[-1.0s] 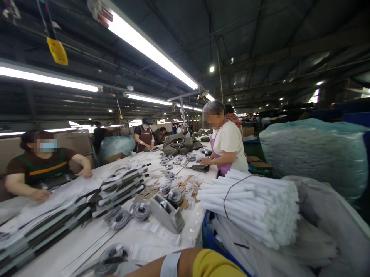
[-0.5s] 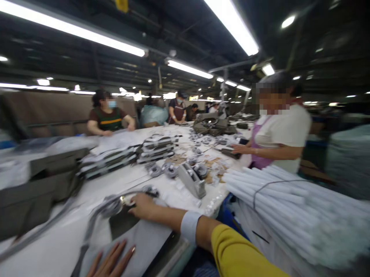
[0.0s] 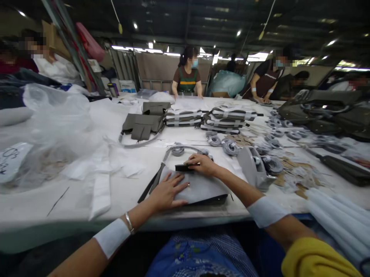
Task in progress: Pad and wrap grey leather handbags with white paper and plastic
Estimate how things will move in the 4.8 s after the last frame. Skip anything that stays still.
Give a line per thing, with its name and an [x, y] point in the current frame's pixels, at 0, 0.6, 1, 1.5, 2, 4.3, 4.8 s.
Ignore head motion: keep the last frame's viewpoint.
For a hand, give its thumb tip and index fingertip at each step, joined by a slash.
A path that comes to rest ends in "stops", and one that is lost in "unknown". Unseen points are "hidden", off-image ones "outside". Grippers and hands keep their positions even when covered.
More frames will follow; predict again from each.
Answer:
left hand: [186, 205]/[189, 184] [185, 200]/[187, 186] [186, 206]/[194, 196] stops
right hand: [189, 168]/[183, 164] [192, 192]/[184, 183] [191, 187]/[188, 187] [190, 186]/[190, 186] [235, 172]/[234, 170] [242, 133]/[245, 132] [249, 131]/[250, 130]

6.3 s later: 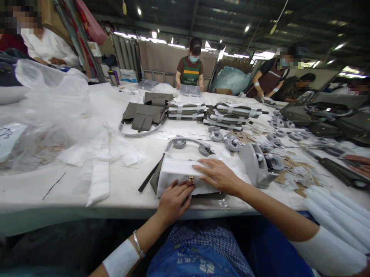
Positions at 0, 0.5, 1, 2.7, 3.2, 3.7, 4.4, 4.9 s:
flat white foam pad: [188, 169] [188, 179] [190, 180] [188, 177] [189, 175] [191, 172] [191, 173] [191, 175]
white foam tube: hidden hidden hidden outside [314, 180] [201, 194] [190, 191] [185, 192]
left hand: [190, 196]/[195, 187] [189, 198]/[196, 191] [196, 196]/[199, 178] [193, 191]/[200, 176] [189, 186]/[197, 174] [190, 183]/[198, 172] [182, 186]/[198, 176] [198, 187]/[206, 177]
right hand: [200, 178]/[192, 168] [199, 189]/[190, 179] [205, 191]/[199, 184] outside [315, 183]/[310, 174] [199, 198]/[193, 191] [213, 194]/[205, 186] [218, 189]/[210, 182]

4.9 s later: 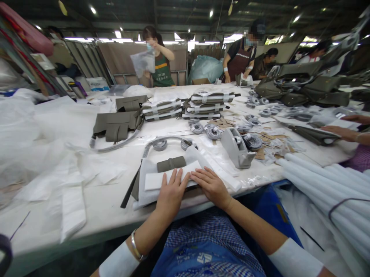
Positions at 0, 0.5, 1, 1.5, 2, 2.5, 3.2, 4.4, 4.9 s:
grey leather handbag with white liner sheet: [171, 177] [171, 177] [165, 179] [159, 172] [154, 164] [144, 155] [150, 159] [167, 176] [170, 172]
flat white foam pad: [172, 176] [173, 176] [163, 176] [157, 168] [141, 166] [131, 159] [137, 165] [170, 175] [172, 171]
white foam tube: [168, 195] [171, 194] [170, 189] [170, 177] [165, 162] [150, 155] [161, 156] hidden hidden
thin white paper band: hidden hidden hidden [225, 161] [211, 161] [199, 178] [199, 185] [203, 198] [203, 197]
left hand: [182, 186]/[188, 174] [181, 187]/[189, 174] [177, 188]/[179, 173] [164, 179]/[163, 165] [156, 174]/[148, 160] [148, 170]/[128, 156] [154, 172]/[144, 156] [181, 183]/[191, 172] [180, 182]/[190, 170]
right hand: [201, 183]/[191, 178] [206, 185]/[206, 175] [201, 178]/[198, 168] [219, 154]/[219, 146] [209, 132]/[203, 127] [181, 148]/[176, 136] [183, 181]/[180, 165] [195, 172]/[192, 170] [212, 219]/[200, 198]

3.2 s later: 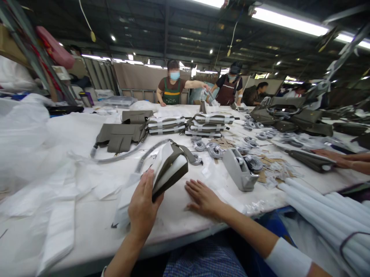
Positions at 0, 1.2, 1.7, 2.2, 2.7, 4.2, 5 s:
grey leather handbag with white liner sheet: [156, 175] [171, 195] [174, 191] [173, 193] stops
flat white foam pad: [143, 181] [174, 194] [175, 189] [174, 193] [175, 196] [175, 194] [174, 198]
thin white paper band: [202, 208] [210, 224] [208, 222] [206, 221] [204, 221] [204, 215] [200, 208]
left hand: [159, 190]/[152, 172] [184, 204]/[195, 192] [183, 202]/[194, 189] [181, 204]/[194, 192] [186, 209]/[194, 197] [183, 206]/[195, 193] [191, 209]/[196, 196]
right hand: [186, 201]/[184, 183] [201, 192]/[198, 190] [218, 250]/[205, 223] [205, 221]/[197, 210] [179, 169]/[185, 165] [208, 211]/[198, 206] [188, 181]/[188, 183]

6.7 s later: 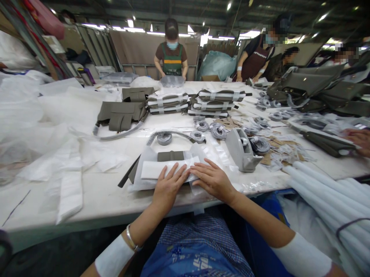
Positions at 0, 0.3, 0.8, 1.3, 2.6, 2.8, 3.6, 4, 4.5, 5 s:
thin white paper band: [195, 175] [195, 182] [197, 180] [196, 183] [199, 207] [197, 207] [193, 169] stops
left hand: [177, 180]/[190, 170] [181, 185]/[190, 171] [188, 180]/[193, 171] [190, 182]/[196, 174] [188, 182]/[197, 173] [188, 181]/[196, 173] [188, 179]/[191, 177] [188, 180]/[194, 172] [184, 180]/[194, 171] [184, 180]/[194, 171]
right hand: [196, 182]/[190, 172] [199, 179]/[190, 172] [200, 182]/[193, 177] [185, 156]/[186, 157] [208, 213]/[196, 211] [208, 220]/[196, 217] [191, 162]/[191, 163] [188, 162]/[190, 162] [251, 146]/[249, 147] [254, 138]/[251, 143]

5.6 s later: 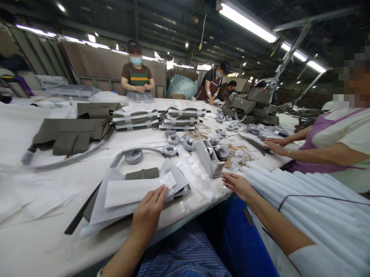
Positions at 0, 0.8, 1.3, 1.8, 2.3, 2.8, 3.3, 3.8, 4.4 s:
grey leather handbag with white liner sheet: [139, 193] [138, 192] [141, 190] [140, 190] [140, 190] [140, 189] [142, 190] [139, 190] [142, 183]
flat white foam pad: [140, 190] [141, 190] [142, 190] [143, 190] [143, 190] [144, 189] [143, 190] [142, 186] [144, 181]
thin white paper band: [169, 183] [167, 185] [168, 191] [167, 186] [168, 185] [167, 183] [169, 185] [168, 175] [166, 175]
piece of clear tape: [223, 176] [201, 179] [166, 185] [165, 183] [165, 182] hidden hidden hidden hidden
left hand: [158, 200]/[167, 188] [159, 200]/[166, 188] [161, 197]/[165, 187] [163, 199]/[167, 192] [163, 200]/[168, 192] [162, 200]/[168, 193] [163, 201]/[168, 195] [145, 208]/[154, 194] [117, 208]/[132, 192]
right hand: [222, 173]/[222, 175] [204, 182]/[201, 182] [167, 183]/[167, 183] [165, 182]/[163, 182] [162, 182]/[162, 176] [160, 166]/[159, 164] [158, 178]/[153, 168] [168, 203]/[158, 188] [168, 203]/[165, 196]

